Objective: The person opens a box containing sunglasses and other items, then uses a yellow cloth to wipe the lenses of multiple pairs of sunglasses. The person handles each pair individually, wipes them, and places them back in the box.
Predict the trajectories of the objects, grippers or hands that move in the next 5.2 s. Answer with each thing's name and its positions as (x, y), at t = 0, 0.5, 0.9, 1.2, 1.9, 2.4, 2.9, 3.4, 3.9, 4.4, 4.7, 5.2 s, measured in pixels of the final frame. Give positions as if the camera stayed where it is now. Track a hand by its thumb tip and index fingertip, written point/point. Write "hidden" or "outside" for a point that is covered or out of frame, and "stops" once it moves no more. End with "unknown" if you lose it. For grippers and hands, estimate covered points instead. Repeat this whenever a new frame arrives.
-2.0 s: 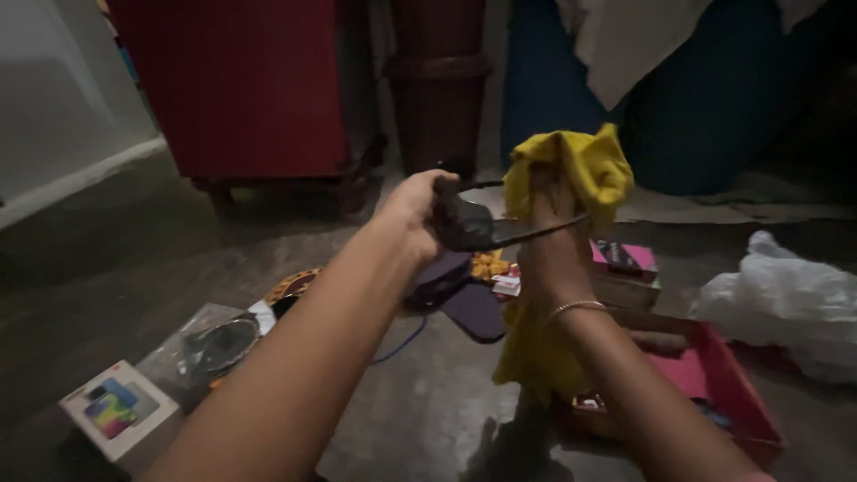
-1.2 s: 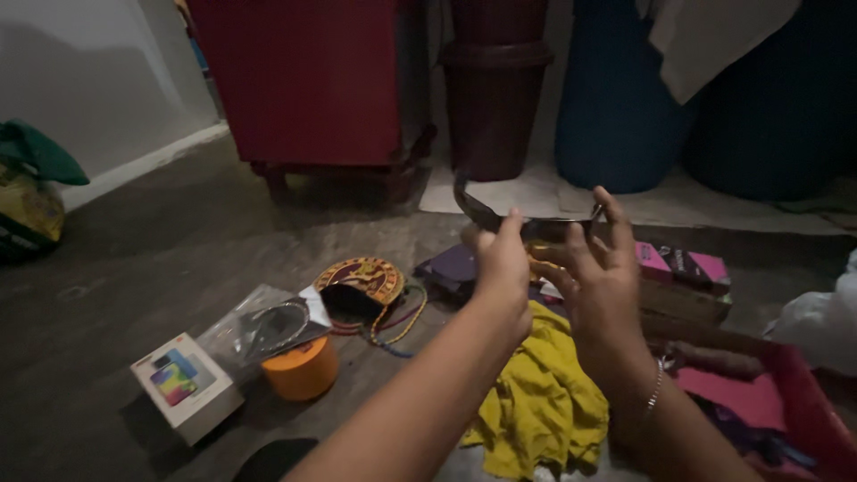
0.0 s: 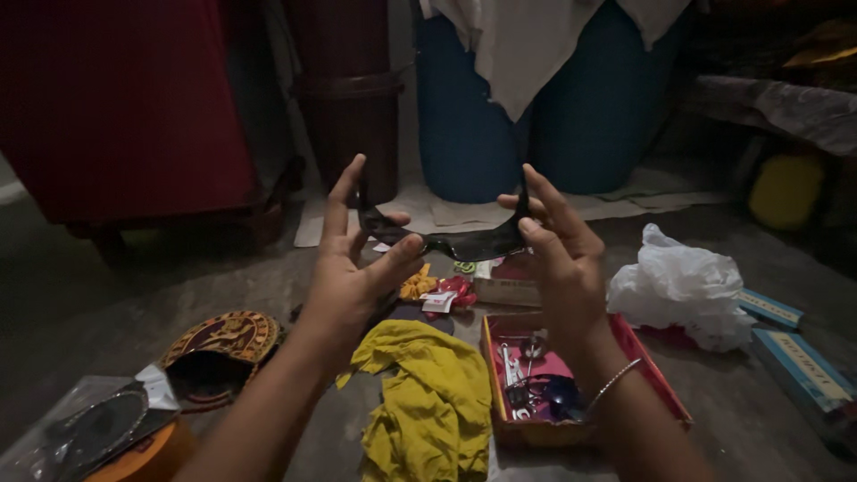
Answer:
black sunglasses: (449, 241) (442, 240) (437, 244) (420, 252) (427, 245) (500, 229) (632, 290) (630, 249) (671, 183) (641, 270) (611, 311) (574, 344)
left hand: (422, 241)/(358, 161) (424, 244)/(358, 161) (396, 231)/(360, 175) (330, 189)/(368, 202) (384, 208)/(390, 211) (413, 201)/(392, 191) (471, 252)/(439, 196) (495, 246)/(473, 186) (526, 220)/(504, 151) (522, 246)/(503, 183) (514, 283)/(497, 225) (506, 301)/(491, 248)
right hand: (525, 224)/(526, 167) (521, 227)/(505, 181) (513, 224)/(491, 205) (490, 231)/(481, 213) (504, 203)/(490, 204) (575, 195)/(553, 199) (623, 283)/(631, 269) (617, 255)/(626, 229) (647, 202)/(654, 169) (625, 276)/(632, 256) (597, 324)/(607, 305) (573, 369)/(574, 339)

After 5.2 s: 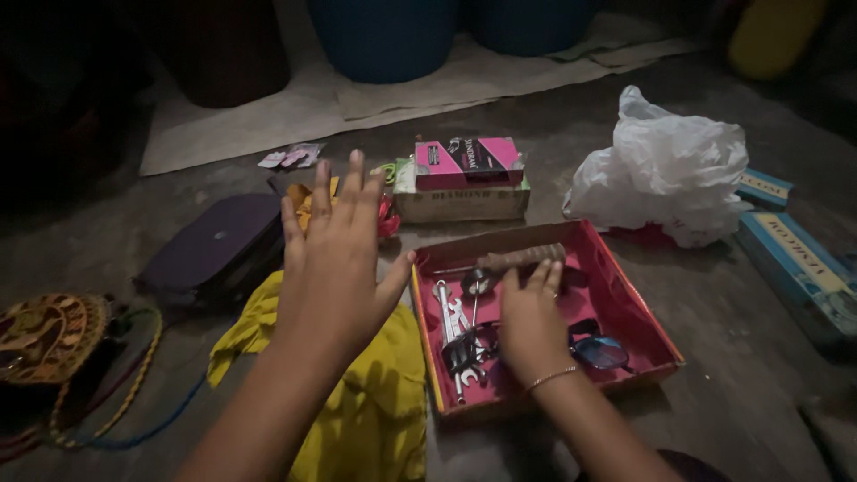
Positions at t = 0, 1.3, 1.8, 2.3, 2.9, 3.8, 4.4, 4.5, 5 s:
black sunglasses: (516, 281) (541, 298) (541, 298) (541, 298) (541, 298) (541, 298) hidden hidden hidden
Oswal box lid: hidden outside outside outside hidden (637, 198) (556, 308) stops
left hand: (410, 255)/(374, 168) (521, 270)/(477, 123) (493, 271)/(423, 122) (384, 195)/(261, 129) (57, 46)/(303, 108) (365, 146)/(379, 205) (415, 294)/(417, 327) (414, 297)/(423, 322) (419, 281)/(424, 298)
right hand: (515, 310)/(516, 270) outside outside outside (711, 134)/(616, 98) (779, 177)/(741, 209) (692, 291)/(671, 319) (702, 291)/(676, 316) (690, 308)/(673, 338)

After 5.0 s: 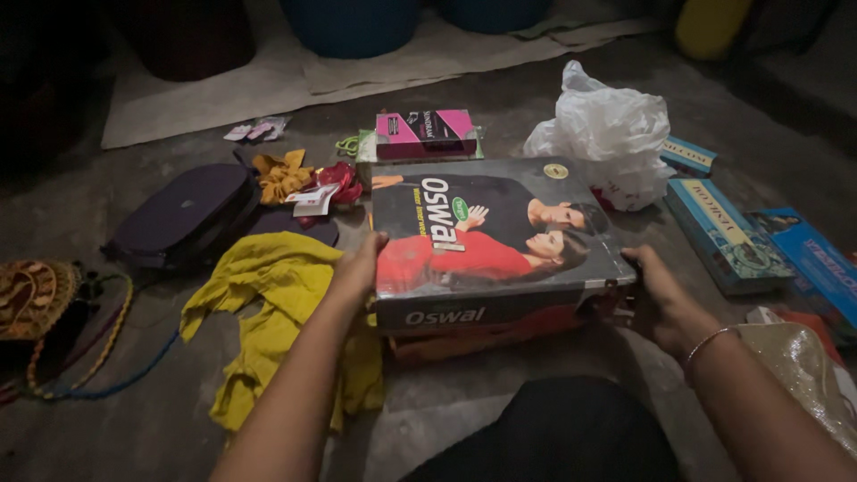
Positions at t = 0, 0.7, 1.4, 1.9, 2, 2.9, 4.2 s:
Oswal box lid: (498, 241) (486, 267) (481, 256) (486, 249) (490, 247) (618, 191) outside
left hand: (381, 232)/(388, 251) (384, 268)/(390, 292) (389, 264)/(387, 277) (392, 251)/(402, 268) (393, 248)/(402, 267) (502, 147)/(511, 170) (768, 341)/outside
right hand: (625, 248)/(610, 276) (602, 261)/(593, 285) (594, 260)/(585, 281) (584, 238)/(581, 265) (586, 234)/(582, 255) (814, 239)/(771, 242) outside

